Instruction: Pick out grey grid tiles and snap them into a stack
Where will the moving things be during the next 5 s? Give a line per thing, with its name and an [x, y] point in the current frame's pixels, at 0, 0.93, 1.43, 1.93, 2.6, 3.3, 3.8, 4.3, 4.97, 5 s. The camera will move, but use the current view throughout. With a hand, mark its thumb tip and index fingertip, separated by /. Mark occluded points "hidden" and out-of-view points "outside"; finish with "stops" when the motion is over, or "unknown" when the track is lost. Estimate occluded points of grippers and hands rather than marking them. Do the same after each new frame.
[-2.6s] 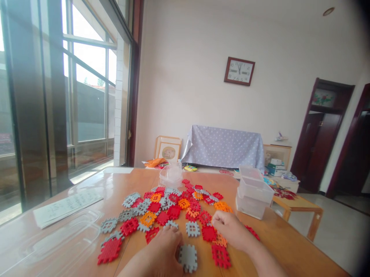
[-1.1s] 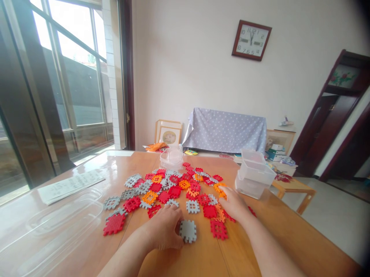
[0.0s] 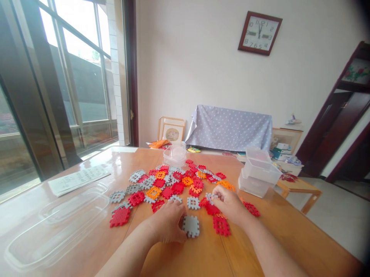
grey grid tile: [211, 199] [203, 211] [203, 214] [206, 206] stops
left hand: [183, 239]/[182, 223] [183, 240]/[183, 223] [184, 242]/[183, 224] [186, 245]/[183, 222] [183, 240]/[182, 223] [185, 242]/[183, 222] [184, 242]/[183, 222] [180, 221]/[183, 217] [176, 216]/[179, 214] [176, 217]/[180, 215]
right hand: [214, 198]/[215, 201] [212, 215]/[207, 213] [209, 219]/[204, 214] [210, 209]/[205, 206] [198, 240]/[200, 228] [195, 246]/[198, 240] [195, 227]/[193, 222] [192, 226]/[192, 220] [195, 226]/[194, 223] [195, 226]/[194, 223]

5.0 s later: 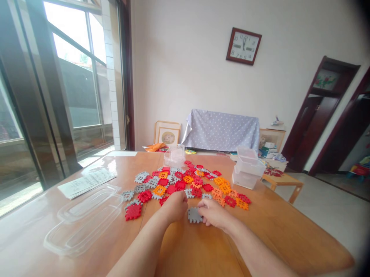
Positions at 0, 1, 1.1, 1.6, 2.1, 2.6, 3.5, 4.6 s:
solid grey tile: hidden hidden hidden [209, 170] [206, 175] [202, 182] [198, 204] [195, 211]
left hand: [183, 207]/[185, 206] [183, 207]/[186, 206] [180, 202]/[183, 202] [178, 197]/[181, 196] [180, 197]/[183, 197] [181, 196]/[183, 196] [178, 195]/[180, 195] [179, 198]/[182, 198]
right hand: [199, 213]/[198, 211] [204, 202]/[201, 202] [207, 195]/[204, 196] [209, 173]/[207, 170] unknown

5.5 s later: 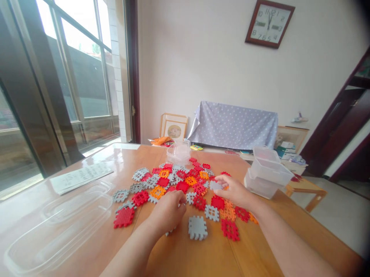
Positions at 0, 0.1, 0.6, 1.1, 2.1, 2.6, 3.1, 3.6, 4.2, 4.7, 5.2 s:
grey grid tile: [212, 213] [212, 213] [212, 213] [212, 213] [212, 213] [212, 213] [212, 213] [209, 219] [215, 205] [217, 203] [217, 203]
solid grey tile: [216, 186] [212, 191] [197, 226] [198, 225] [198, 225] [198, 225] hidden hidden hidden hidden hidden
solid grey tile: hidden hidden hidden [219, 188] [217, 186] [216, 186] [200, 221] [198, 226] [198, 226] hidden hidden
left hand: [180, 207]/[183, 207] [181, 207]/[184, 208] [180, 211]/[186, 209] [180, 209]/[183, 208] [179, 207]/[181, 206] [180, 208]/[182, 207] [182, 213]/[187, 211] [181, 214]/[186, 211] [181, 220]/[186, 213] [197, 250]/[199, 224] [196, 248]/[199, 225]
right hand: [217, 192]/[215, 181] [214, 201]/[210, 186] [203, 237]/[195, 215] [229, 190]/[225, 183] unknown

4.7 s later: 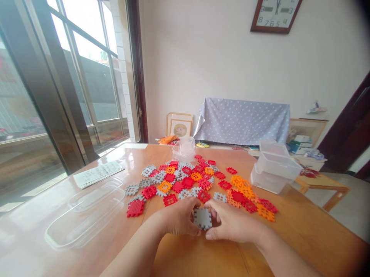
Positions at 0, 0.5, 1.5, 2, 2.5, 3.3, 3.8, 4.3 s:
left hand: [199, 236]/[202, 215] [199, 234]/[202, 215] [185, 222]/[189, 213] [183, 222]/[183, 225] [175, 204]/[181, 205] [181, 199]/[183, 200] [182, 197]/[183, 198] [185, 193]/[187, 194]

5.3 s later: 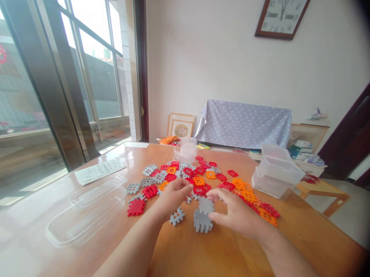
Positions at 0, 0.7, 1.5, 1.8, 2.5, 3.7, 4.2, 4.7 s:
solid grey tile: [206, 206] [203, 217] stops
red grid tile: [206, 198] [206, 198] [202, 191] [220, 179] hidden hidden hidden hidden
grey grid tile: hidden hidden hidden hidden [209, 171] [207, 174] [205, 174] [202, 175]
left hand: [196, 186]/[191, 191] [181, 189]/[183, 188] [181, 207]/[183, 204] [181, 206]/[183, 203] [181, 204]/[184, 203] [183, 203]/[184, 203] stops
right hand: [213, 215]/[207, 198] [213, 211]/[208, 202] [200, 198]/[197, 191] [217, 183]/[214, 182] [211, 174]/[208, 169] [213, 171]/[212, 168] [206, 175]/[206, 169] [204, 173]/[203, 173]

